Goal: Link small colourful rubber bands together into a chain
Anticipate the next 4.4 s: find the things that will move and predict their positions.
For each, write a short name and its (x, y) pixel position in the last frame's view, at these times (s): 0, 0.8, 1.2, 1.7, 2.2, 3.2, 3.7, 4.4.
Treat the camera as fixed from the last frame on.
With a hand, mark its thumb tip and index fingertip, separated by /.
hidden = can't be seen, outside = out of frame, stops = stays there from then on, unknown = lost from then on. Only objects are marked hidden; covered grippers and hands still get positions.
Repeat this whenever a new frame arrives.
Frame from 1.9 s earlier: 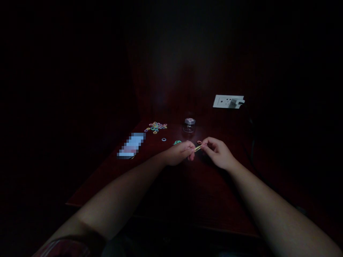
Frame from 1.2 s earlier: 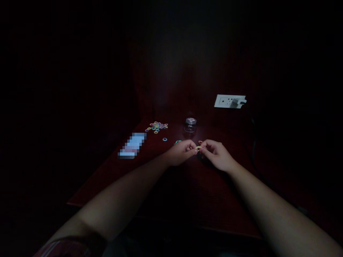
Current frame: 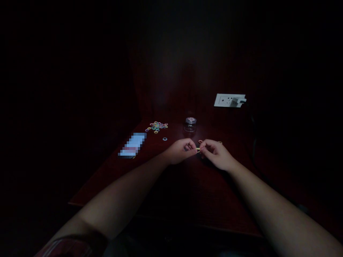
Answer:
yellow rubber band: (198, 150) (198, 150) (198, 149) (198, 148) (198, 147) (199, 144) stops
left hand: (198, 152)/(195, 151) (198, 150)/(195, 150) (198, 154)/(196, 148) (198, 152)/(196, 145) (199, 149)/(198, 145) (199, 147)/(197, 142) (199, 149)/(197, 140) (199, 145)/(199, 141)
right hand: (199, 149)/(200, 152) (200, 148)/(200, 151) (200, 147)/(200, 151) (199, 147)/(201, 150) (198, 150)/(200, 148) (201, 145)/(201, 146) (200, 145)/(201, 146) (200, 146)/(200, 143)

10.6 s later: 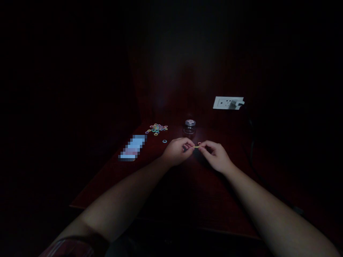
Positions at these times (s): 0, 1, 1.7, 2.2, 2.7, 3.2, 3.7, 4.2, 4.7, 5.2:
left hand: (193, 148)/(194, 147) (195, 152)/(195, 152) (194, 153)/(195, 152) (194, 152)/(194, 151) (195, 151)/(195, 148) (196, 151)/(195, 150) (197, 152)/(196, 150) (195, 153)/(191, 151) (197, 154)/(197, 150) (195, 151)/(195, 150)

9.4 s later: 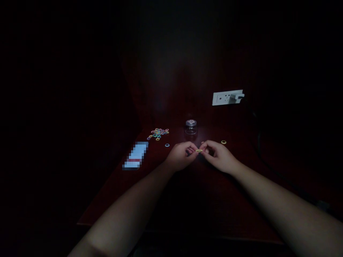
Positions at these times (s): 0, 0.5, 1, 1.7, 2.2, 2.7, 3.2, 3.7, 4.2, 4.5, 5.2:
yellow rubber band: (199, 151) (200, 151) (201, 151) (202, 150) (201, 148) (201, 149) (202, 149) (204, 146) (225, 139) (210, 146) (203, 151)
right hand: (202, 152)/(201, 152) (202, 152)/(202, 153) (202, 153)/(201, 154) (200, 153)/(204, 155) (201, 150)/(205, 151) (202, 152)/(205, 152) (203, 150)/(206, 151) (206, 145)/(209, 148) (229, 141)/(231, 143) (211, 146)/(215, 147) (203, 153)/(209, 153)

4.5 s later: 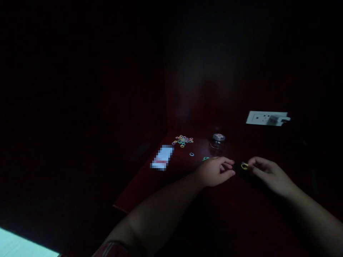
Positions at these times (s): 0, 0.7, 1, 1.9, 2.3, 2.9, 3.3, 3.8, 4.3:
yellow rubber band: (244, 166) (236, 170) (233, 172) (230, 180) (231, 173) stops
left hand: (236, 174)/(235, 165) (235, 171)/(233, 170) (232, 173)/(231, 173) (230, 182)/(227, 181) (230, 175)/(227, 173) (231, 172)/(229, 172) (229, 173)/(230, 170) (232, 176)/(228, 171) (231, 175)/(230, 172)
right hand: (246, 166)/(250, 169) (236, 171)/(242, 173) (233, 173)/(238, 176) (229, 178)/(232, 179) (231, 179)/(230, 173) (233, 175)/(231, 170) (234, 174)/(234, 175) stops

